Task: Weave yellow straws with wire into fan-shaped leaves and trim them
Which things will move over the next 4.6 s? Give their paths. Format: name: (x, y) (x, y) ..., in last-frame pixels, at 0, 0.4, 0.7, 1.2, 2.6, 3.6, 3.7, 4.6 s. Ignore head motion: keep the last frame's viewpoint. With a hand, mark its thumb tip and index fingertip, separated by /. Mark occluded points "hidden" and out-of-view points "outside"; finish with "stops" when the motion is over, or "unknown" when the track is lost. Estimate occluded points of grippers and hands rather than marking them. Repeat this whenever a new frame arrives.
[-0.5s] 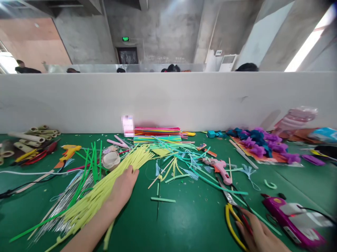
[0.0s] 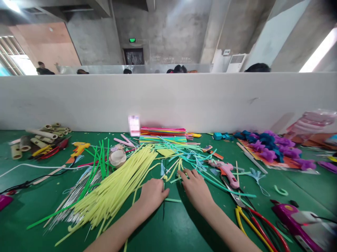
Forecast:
yellow fan-shaped woven leaf on a wire stem: (166, 152) (169, 156) (167, 154) (188, 146) (177, 163) (176, 162) (177, 163) (180, 160)
short mint-green straw piece: (173, 200) (152, 183) (151, 215) hidden hidden hidden hidden hidden
left hand: (167, 189)/(162, 193) (155, 177)/(151, 184) (161, 197)/(153, 204) (185, 212)/(178, 216) (177, 170)/(174, 154) (157, 143)/(155, 151) (162, 151)/(158, 154) (164, 166)/(164, 159)
right hand: (188, 181)/(179, 174) (197, 170)/(195, 162) (189, 165)/(181, 166) (188, 165)/(183, 159) (181, 182)/(177, 178) (183, 181)/(178, 176) (183, 181)/(178, 177) (186, 181)/(182, 176)

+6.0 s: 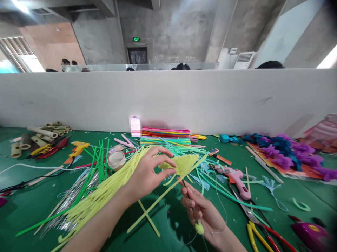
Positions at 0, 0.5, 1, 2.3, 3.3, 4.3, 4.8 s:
yellow fan-shaped woven leaf on a wire stem: (183, 165) (181, 166) (180, 166) (177, 171) (177, 197) (163, 203) (166, 198)
pink glue gun: (236, 178) (236, 178) (236, 178) (236, 178) (260, 185) (260, 189) (260, 189)
left hand: (174, 168)/(176, 166) (177, 170)/(180, 172) (176, 168)/(179, 169) (173, 176)/(171, 161) (175, 186)/(173, 187) (155, 198)/(153, 195) (170, 215)/(167, 203)
right hand: (189, 190)/(183, 184) (186, 190)/(181, 184) (185, 192)/(179, 185) (183, 193)/(176, 190) (254, 190)/(260, 194) (176, 204)/(175, 191) (178, 196)/(175, 190)

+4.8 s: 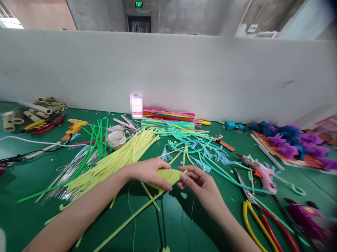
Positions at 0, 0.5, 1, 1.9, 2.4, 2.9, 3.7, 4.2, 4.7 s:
yellow fan-shaped woven leaf on a wire stem: (168, 177) (167, 176) (159, 173) (160, 175) (159, 180) (163, 181) (164, 176) stops
left hand: (173, 192)/(169, 181) (174, 188)/(169, 181) (170, 175)/(164, 176) (167, 191)/(165, 178) (172, 176)/(167, 180) (173, 176)/(172, 180) (171, 180)/(173, 180) stops
right hand: (181, 175)/(179, 170) (186, 175)/(186, 175) (185, 181)/(182, 179) (185, 177)/(184, 165) (186, 172)/(182, 168) (181, 170)/(180, 168) (179, 170)/(178, 169) (177, 172)/(177, 172) (178, 166)/(178, 171)

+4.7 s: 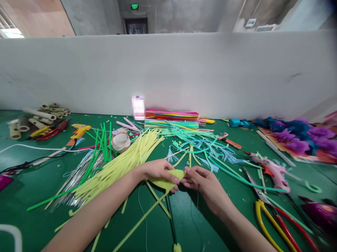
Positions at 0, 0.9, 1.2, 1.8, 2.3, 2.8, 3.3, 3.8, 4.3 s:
yellow fan-shaped woven leaf on a wire stem: (171, 179) (167, 182) (167, 182) (167, 180) (190, 161) (194, 158) (189, 162) stops
left hand: (180, 183)/(181, 184) (180, 176)/(179, 179) (180, 177)/(179, 180) (179, 169)/(180, 174) (165, 149)/(169, 156) (150, 182)/(147, 180) (167, 166)/(163, 170) (168, 164)/(169, 158) (158, 172)/(161, 175)
right hand: (185, 168)/(185, 173) (184, 170)/(183, 177) (182, 172)/(184, 179) (185, 167)/(183, 177) (203, 161)/(199, 162) (209, 160)/(204, 159) (203, 163)/(197, 162) stops

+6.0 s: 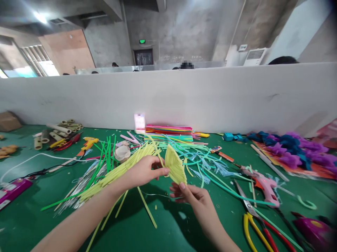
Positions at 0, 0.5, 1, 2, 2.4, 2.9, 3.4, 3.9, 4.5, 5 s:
yellow fan-shaped woven leaf on a wire stem: (175, 166) (163, 215) (161, 233) (165, 209) (168, 205) (177, 189) (174, 189) stops
left hand: (171, 170)/(167, 174) (162, 212)/(152, 210) (155, 229)/(148, 224) (164, 193)/(160, 191) (162, 196)/(163, 198) (175, 176)/(176, 178) (171, 178)/(170, 179) stops
right hand: (181, 184)/(172, 186) (171, 188)/(168, 182) (174, 184)/(166, 189) (167, 199)/(175, 191) (171, 193)/(179, 185) (181, 182)/(185, 175) (175, 183)/(174, 180) stops

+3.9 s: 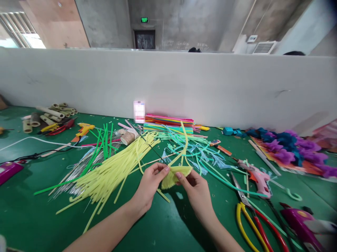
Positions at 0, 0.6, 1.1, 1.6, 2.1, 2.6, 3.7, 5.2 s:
yellow fan-shaped woven leaf on a wire stem: (174, 176) (174, 176) (174, 177) (171, 177) (171, 178) (169, 180) (165, 183) (172, 178)
right hand: (177, 173)/(175, 170) (176, 174)/(175, 172) (177, 174)/(175, 172) (176, 176)/(176, 176) (177, 175)/(175, 175) (175, 177)/(174, 177) (183, 172)/(180, 162) (184, 172)/(184, 170)

